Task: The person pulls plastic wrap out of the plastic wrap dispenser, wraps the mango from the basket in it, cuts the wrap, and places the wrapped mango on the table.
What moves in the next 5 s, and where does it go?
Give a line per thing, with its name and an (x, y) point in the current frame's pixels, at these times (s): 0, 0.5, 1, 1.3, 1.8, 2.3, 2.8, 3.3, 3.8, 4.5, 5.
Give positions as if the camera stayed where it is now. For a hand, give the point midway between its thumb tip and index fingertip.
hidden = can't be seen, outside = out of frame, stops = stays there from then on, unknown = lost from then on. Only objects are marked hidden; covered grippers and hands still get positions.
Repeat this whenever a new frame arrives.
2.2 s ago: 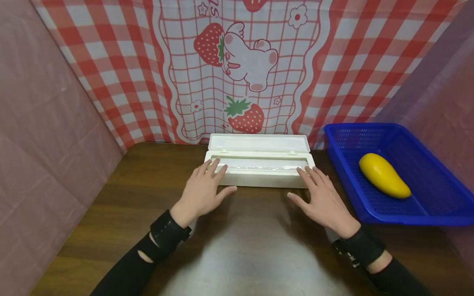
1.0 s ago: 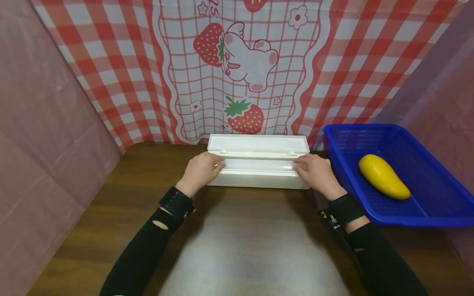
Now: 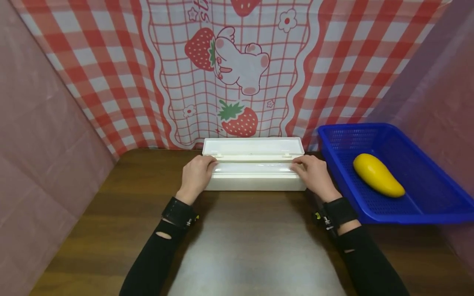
clear plastic wrap sheet: (254, 169) (255, 167) (254, 166) (254, 165) (254, 162) (255, 162) (255, 161) (253, 173) (250, 190) (249, 194) (249, 196)
left hand: (222, 162) (221, 160) (218, 155) (217, 153) (215, 150) (212, 149) (211, 150) (215, 174) (218, 197) (217, 200) (217, 203)
right hand: (294, 165) (299, 160) (301, 155) (303, 153) (307, 149) (313, 146) (313, 146) (298, 168) (290, 192) (286, 198) (285, 203)

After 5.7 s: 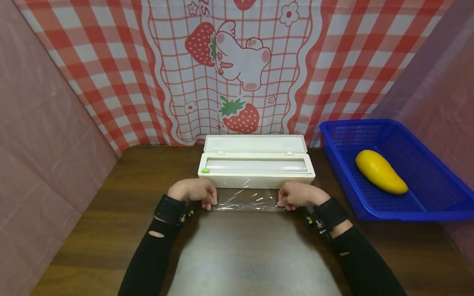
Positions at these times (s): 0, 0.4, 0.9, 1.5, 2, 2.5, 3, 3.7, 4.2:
yellow mango: (380, 172) (380, 172) (380, 172) (380, 172) (380, 172) (380, 172) (380, 172) (377, 168) (335, 147)
clear plastic wrap sheet: (250, 195) (250, 196) (251, 199) (254, 206) stops
left hand: (219, 203) (219, 205) (219, 214) (218, 227) (217, 227) (217, 230) (218, 226) (217, 226) (212, 230)
right hand: (286, 204) (286, 206) (292, 219) (296, 230) (298, 231) (342, 200) (374, 151) (373, 157) (338, 145)

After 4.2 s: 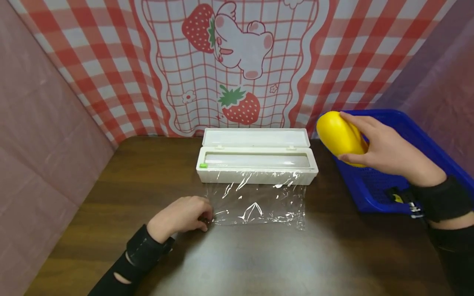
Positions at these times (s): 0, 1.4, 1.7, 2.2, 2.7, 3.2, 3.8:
yellow mango: (342, 139) (248, 197) (247, 199) (248, 200) (249, 201) (252, 201) (254, 200)
left hand: (212, 224) (214, 219) (219, 211) (235, 194) (239, 185) (248, 188) (250, 189)
right hand: (343, 137) (249, 200) (250, 201) (251, 202) (252, 203) (258, 203) (297, 216)

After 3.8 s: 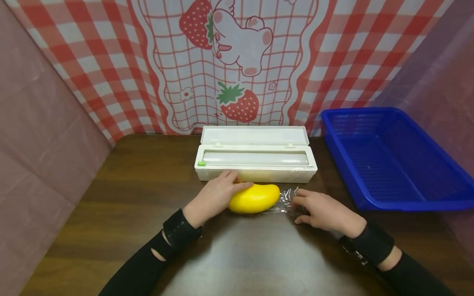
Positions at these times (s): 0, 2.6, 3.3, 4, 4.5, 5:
yellow mango: (253, 198) (251, 198) (251, 188) stops
clear plastic wrap sheet: (261, 197) (253, 195) (253, 186) stops
left hand: (249, 187) (239, 180) (246, 188) (244, 184) (242, 183) (243, 181)
right hand: (296, 214) (272, 200) (271, 187) (270, 184) (271, 181) (274, 183)

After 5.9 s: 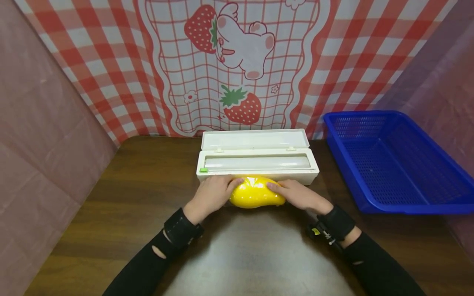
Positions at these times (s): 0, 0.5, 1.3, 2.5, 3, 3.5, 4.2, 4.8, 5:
left hand: (246, 180) (244, 177) (235, 175) (252, 192) (250, 192) (249, 188) (247, 185) (250, 180) (249, 180)
right hand: (275, 190) (274, 186) (276, 188) (278, 189) (291, 174) (271, 190) (271, 183) stops

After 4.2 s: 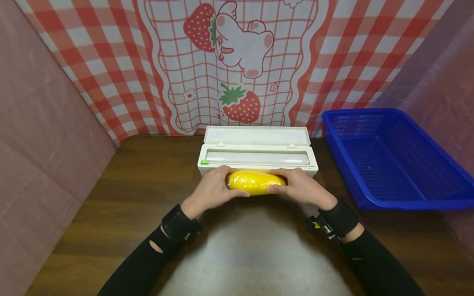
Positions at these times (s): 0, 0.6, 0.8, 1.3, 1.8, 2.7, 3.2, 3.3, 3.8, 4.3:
left hand: (247, 183) (249, 178) (248, 178) (245, 181) (243, 180) (237, 173) (251, 185) stops

